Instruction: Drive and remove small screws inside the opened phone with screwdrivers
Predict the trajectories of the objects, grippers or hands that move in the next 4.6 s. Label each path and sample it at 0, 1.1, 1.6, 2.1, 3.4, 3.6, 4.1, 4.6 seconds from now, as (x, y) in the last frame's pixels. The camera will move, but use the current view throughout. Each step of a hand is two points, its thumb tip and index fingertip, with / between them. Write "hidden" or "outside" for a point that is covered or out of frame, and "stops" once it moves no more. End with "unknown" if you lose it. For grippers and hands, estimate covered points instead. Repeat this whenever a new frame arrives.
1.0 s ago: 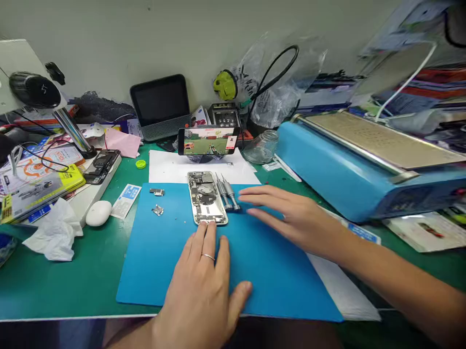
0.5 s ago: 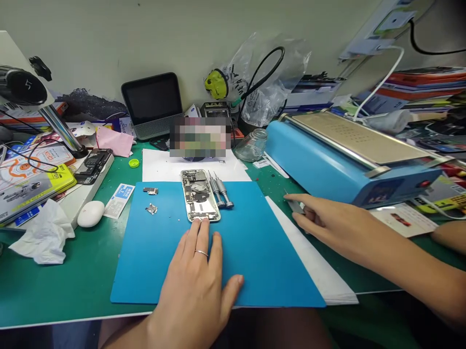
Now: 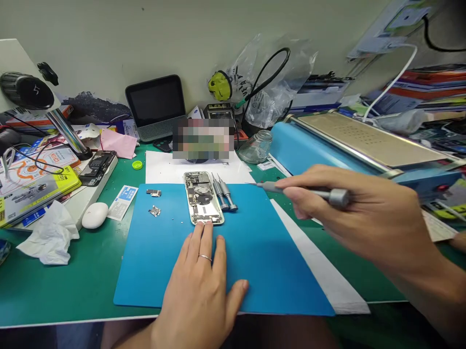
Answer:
grey precision screwdriver: (306, 192) (242, 184) (228, 205) (222, 217) (222, 201) (219, 200) (212, 204) (211, 203)
left hand: (247, 278)/(224, 236) (248, 295)/(224, 238) (247, 294)/(225, 237) (251, 300)/(227, 234) (257, 280)/(224, 237) (257, 277)/(224, 236) stops
right hand: (280, 187)/(272, 187) (233, 189)/(223, 185) (235, 213)/(223, 212) (234, 234)/(213, 231) (216, 210)/(211, 191) (213, 209)/(207, 189) (208, 212)/(200, 196) (207, 212)/(198, 191)

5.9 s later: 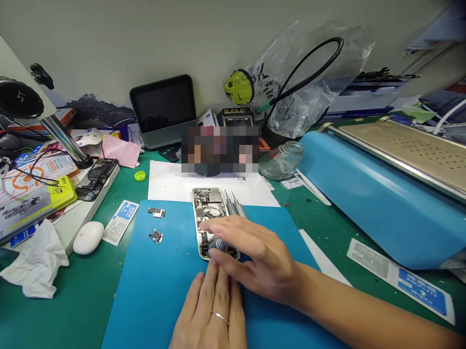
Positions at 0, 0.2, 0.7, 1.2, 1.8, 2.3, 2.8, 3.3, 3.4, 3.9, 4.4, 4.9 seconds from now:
grey precision screwdriver: (221, 245) (221, 249) (221, 245) (225, 237) (224, 240) (224, 245) (221, 247) (228, 244) (227, 246) (230, 261) (247, 256) (241, 258)
left hand: outside/(238, 277) outside/(236, 277) outside/(238, 276) outside/(242, 280) outside/(241, 279) outside/(242, 280) outside/(242, 282) outside/(242, 282) outside/(242, 281) (229, 328)/(206, 270) (214, 306)/(197, 265) (214, 306)/(198, 263)
right hand: (217, 249)/(207, 231) (216, 252)/(207, 234) (219, 247)/(208, 229) (220, 243)/(216, 214) (220, 243)/(216, 218) (226, 251)/(220, 224) (223, 252)/(217, 228) (221, 249)/(226, 222) (222, 250)/(229, 225) (219, 262)/(231, 243) (226, 259)/(239, 235) (222, 258)/(236, 236)

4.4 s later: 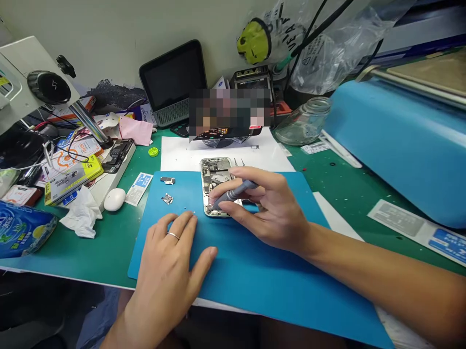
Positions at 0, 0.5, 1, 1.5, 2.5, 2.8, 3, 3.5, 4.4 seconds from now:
grey precision screwdriver: (232, 194) (229, 196) (236, 194) (235, 195) (253, 173) (266, 172) (262, 177) (256, 179) (249, 175)
left hand: (213, 246)/(201, 219) (213, 245)/(202, 217) (200, 247)/(188, 216) (199, 245)/(187, 214) (188, 243)/(191, 219) (187, 239)/(191, 218) (187, 238)/(191, 218) (188, 236)/(190, 213) (186, 242)/(190, 212)
right hand: (221, 206)/(224, 176) (219, 207)/(222, 177) (225, 205)/(229, 172) (226, 205)/(228, 170) (255, 167)/(235, 170) (270, 170)/(255, 175) (267, 168)/(257, 177) (263, 174)/(252, 178) (252, 202)/(236, 185)

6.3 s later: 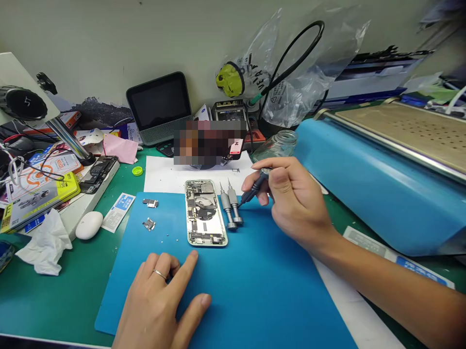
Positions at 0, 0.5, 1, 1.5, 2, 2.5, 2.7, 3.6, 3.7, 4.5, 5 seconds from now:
dark grey precision screwdriver: (255, 187) (253, 186) (259, 185) (262, 190) (218, 241) (198, 237) (200, 236) (221, 233) (221, 232) stops
left hand: (197, 288)/(197, 251) (202, 285)/(198, 250) (204, 284)/(199, 250) (204, 286)/(200, 251) (212, 291)/(201, 257) (212, 292)/(202, 258) (201, 283)/(199, 257) (189, 255)/(194, 253) (189, 254)/(193, 256) (190, 256)/(191, 267) (191, 262)/(192, 270)
right hand: (271, 168)/(252, 170) (240, 191)/(236, 166) (241, 191)/(246, 165) (243, 193)/(252, 166) (201, 246)/(200, 242) (188, 243)/(185, 232) (192, 243)/(190, 231) (208, 244)/(217, 226) (208, 244)/(218, 225) (209, 241)/(218, 220) (208, 234)/(218, 219)

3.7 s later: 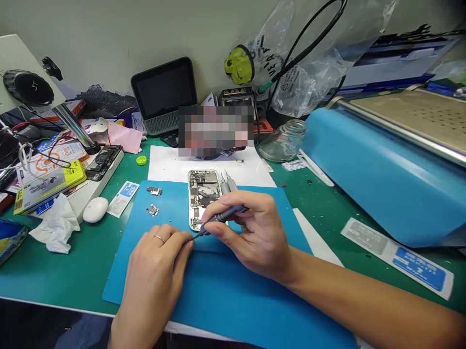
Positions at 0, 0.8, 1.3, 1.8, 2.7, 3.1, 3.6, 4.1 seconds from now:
left hand: (189, 238)/(193, 241) (190, 240)/(190, 250) (191, 247)/(192, 253) (196, 244)/(193, 255) (201, 242)/(199, 245) (201, 244)/(199, 250) (199, 243)/(198, 251) (197, 243)/(197, 247)
right hand: (207, 227)/(217, 208) (208, 224)/(218, 204) (208, 218)/(217, 203) (208, 219)/(221, 202) (210, 215)/(224, 201) (208, 218)/(222, 200) (205, 226)/(218, 201) (208, 223)/(216, 196)

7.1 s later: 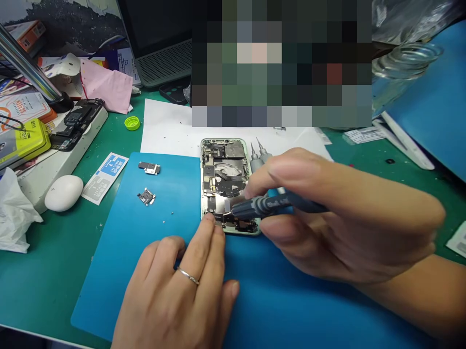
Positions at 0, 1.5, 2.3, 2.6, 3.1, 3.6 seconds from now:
dark grey precision screwdriver: (273, 204) (260, 201) (258, 204) (259, 197) (259, 199) (263, 196)
left hand: (227, 277)/(224, 229) (216, 267)/(218, 229) (209, 266)/(219, 230) (211, 267)/(219, 229) (211, 268)/(218, 231) (217, 270)/(220, 229)

